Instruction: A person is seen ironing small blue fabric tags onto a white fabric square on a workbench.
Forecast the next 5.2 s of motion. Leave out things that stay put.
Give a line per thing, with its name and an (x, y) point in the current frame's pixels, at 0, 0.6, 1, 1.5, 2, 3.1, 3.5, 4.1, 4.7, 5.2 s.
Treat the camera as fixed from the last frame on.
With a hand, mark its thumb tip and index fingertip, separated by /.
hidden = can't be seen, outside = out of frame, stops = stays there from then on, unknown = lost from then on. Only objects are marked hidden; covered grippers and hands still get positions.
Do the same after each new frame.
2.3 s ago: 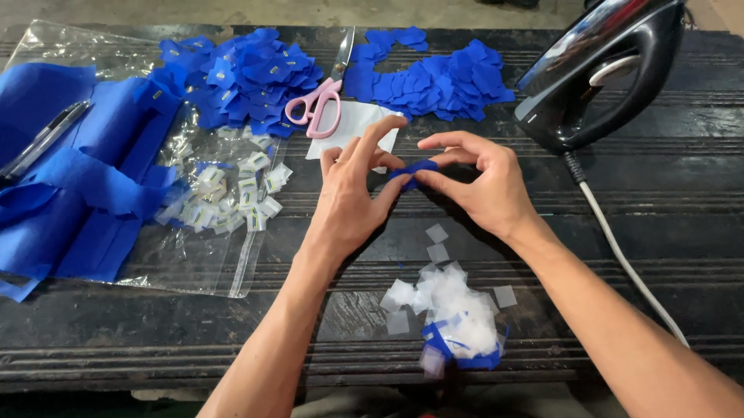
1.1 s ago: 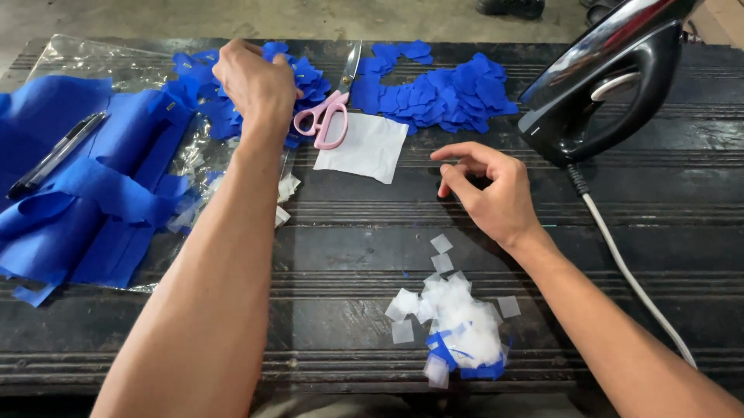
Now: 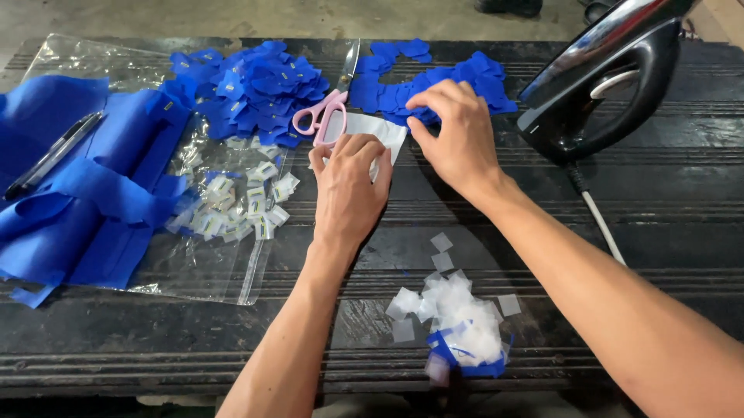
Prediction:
small blue fabric tag: hidden (420, 114) (429, 131) (432, 164) (428, 187) stops
left hand: (387, 153)/(386, 161) (384, 150)/(385, 157) (383, 150)/(386, 157) (414, 178)/(418, 169) (419, 192)/(420, 175) (297, 180)/(290, 172) (276, 143)/(277, 140) (425, 171)/(429, 165) (419, 174)/(434, 160) (419, 173)/(427, 153)
right hand: (411, 122)/(408, 109) (407, 115)/(408, 113) (428, 148)/(426, 146) (437, 167)/(434, 165) (434, 192)/(436, 177) (431, 192)/(435, 175) (430, 193)/(434, 176) (435, 188)/(434, 172) (440, 180)/(436, 156) (430, 171)/(433, 151)

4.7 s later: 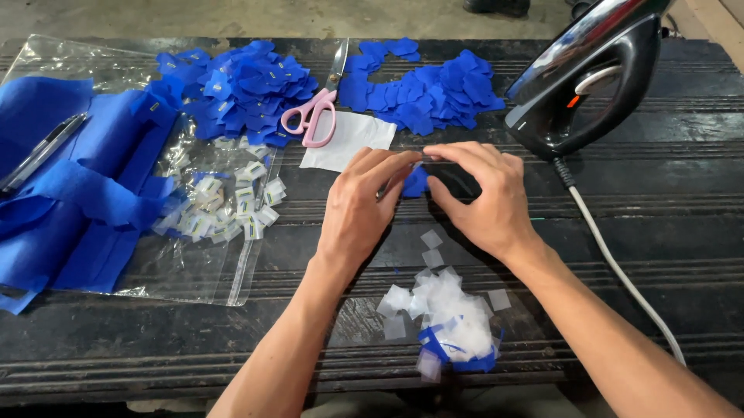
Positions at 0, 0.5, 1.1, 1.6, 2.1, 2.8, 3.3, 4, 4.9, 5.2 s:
translucent square transfer label: (416, 164) (410, 165) (407, 164) (409, 164) (402, 160) (426, 162) (409, 179) stops
left hand: (406, 172)/(421, 158) (406, 172)/(414, 151) (404, 172)/(408, 161) (406, 173)/(411, 154) (397, 166)/(396, 161) (402, 171)/(404, 161) (410, 194)/(406, 173) stops
right hand: (428, 178)/(423, 154) (417, 169)/(419, 149) (408, 163)/(404, 134) (415, 164)/(406, 123) (398, 172)/(404, 163) (428, 168)/(423, 155) (417, 183)/(408, 173) (413, 186)/(410, 165) stops

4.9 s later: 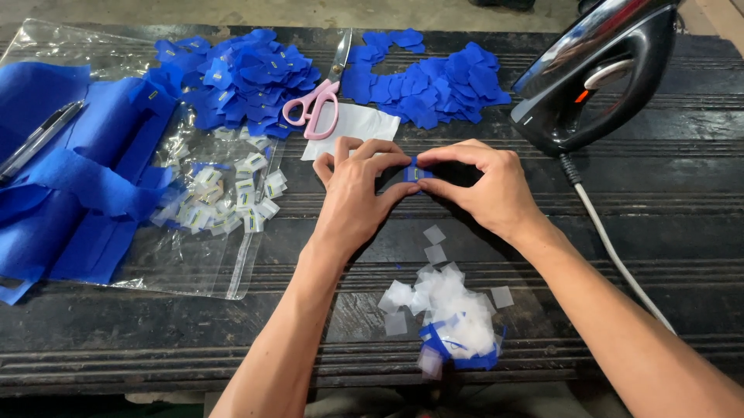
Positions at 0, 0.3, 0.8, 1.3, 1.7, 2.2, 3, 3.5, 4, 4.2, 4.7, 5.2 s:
white fabric square: (352, 132) (352, 132) (352, 132) (352, 132) (352, 132) (360, 143) (401, 155) (419, 168) (416, 179) stops
left hand: (416, 189)/(409, 164) (415, 190)/(410, 165) (414, 190)/(410, 164) (395, 155)/(381, 139) (387, 181)/(365, 136) (361, 177)/(361, 128) (404, 175)/(404, 164) (384, 177)/(384, 171) (384, 176)/(384, 173) (382, 177)/(384, 169) (416, 189)/(397, 154) (415, 189)/(396, 154)
right hand: (417, 180)/(418, 157) (417, 182)/(418, 157) (419, 183)/(422, 155) (421, 183)/(424, 154) (424, 186)/(426, 155) (425, 180)/(431, 142) (445, 151)/(434, 146) (463, 146)/(456, 151) (443, 183)/(446, 165) (441, 184)/(445, 163) (442, 185)/(445, 166) (466, 151)/(466, 132)

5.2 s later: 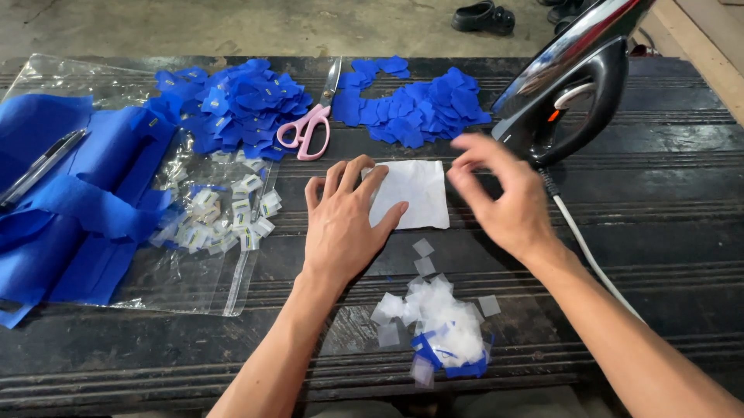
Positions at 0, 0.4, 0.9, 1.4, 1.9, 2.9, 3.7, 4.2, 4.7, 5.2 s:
black and chrome clothes iron: (564, 89) (564, 89) (531, 89) (502, 182) (497, 186) (497, 187) (496, 191) (498, 188) (514, 154) (534, 85)
right hand: (449, 169)/(448, 152) (592, 104)/(631, 113) (549, 72)/(555, 83) (470, 163)/(514, 142) (466, 174)/(505, 165) (468, 179)/(501, 154) (468, 187)/(501, 165) (471, 178)/(505, 155) (495, 124)/(527, 135) (580, 59)/(577, 72)

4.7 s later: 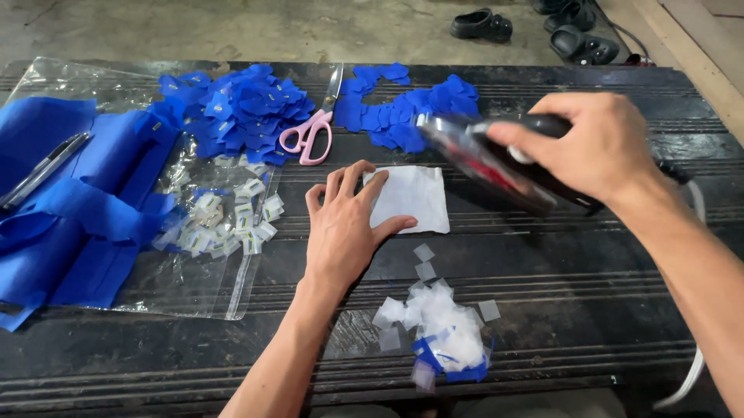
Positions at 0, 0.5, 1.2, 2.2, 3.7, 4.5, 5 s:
white fabric square: (408, 200) (408, 200) (408, 200) (408, 200) (360, 166) (365, 163) (366, 163)
black and chrome clothes iron: (514, 160) (533, 93) (546, 99) (542, 110) stops
left hand: (415, 221)/(388, 179) (414, 219)/(387, 178) (415, 217)/(385, 176) (421, 236)/(400, 191) (386, 188)/(360, 182) (398, 193)/(364, 168) (390, 190)/(357, 168)
right hand: (495, 130)/(526, 141) (577, 68)/(574, 81) (589, 88)/(579, 92) (420, 196)/(428, 183) (418, 204)/(415, 203) (415, 208)/(420, 210) (416, 207)/(421, 209)

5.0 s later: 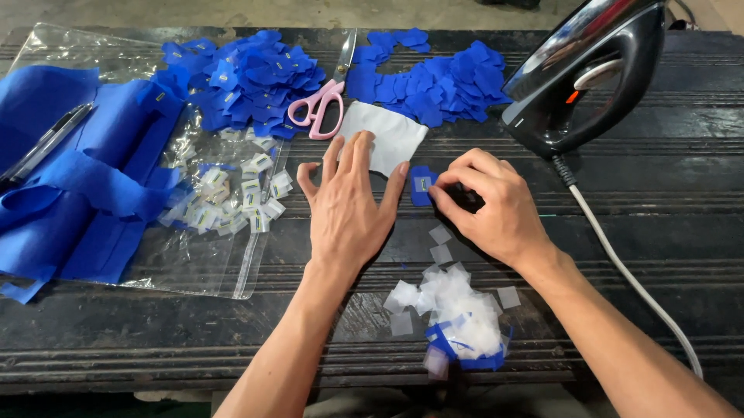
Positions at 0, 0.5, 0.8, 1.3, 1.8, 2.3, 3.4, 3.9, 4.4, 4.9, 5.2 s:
small blue fabric tag: (423, 186) (423, 186) (421, 185) (420, 183) (420, 184) (420, 182) (421, 183) (420, 182) (408, 183) stops
translucent square transfer label: (423, 183) (423, 184) (421, 183) (420, 184) (420, 185) (421, 184) (441, 241) stops
white fabric square: (381, 137) (368, 134) stops
left hand: (406, 167)/(372, 143) (399, 163)/(364, 143) (421, 194)/(412, 160) (421, 198)/(412, 170) (420, 199)/(413, 170) (419, 199)/(413, 169) (415, 197)/(408, 176) (413, 198)/(406, 137) (406, 188)/(393, 133) (404, 179)/(393, 146) (406, 181)/(399, 174)
right hand: (434, 187)/(439, 189) (433, 187)/(438, 189) (431, 177)/(432, 170) (427, 185)/(427, 173) (425, 186)/(427, 173) (425, 185)/(425, 172) (449, 237)/(454, 229) (421, 184)/(423, 144) (418, 185)/(421, 163) (419, 180)/(423, 162) (424, 180)/(426, 165)

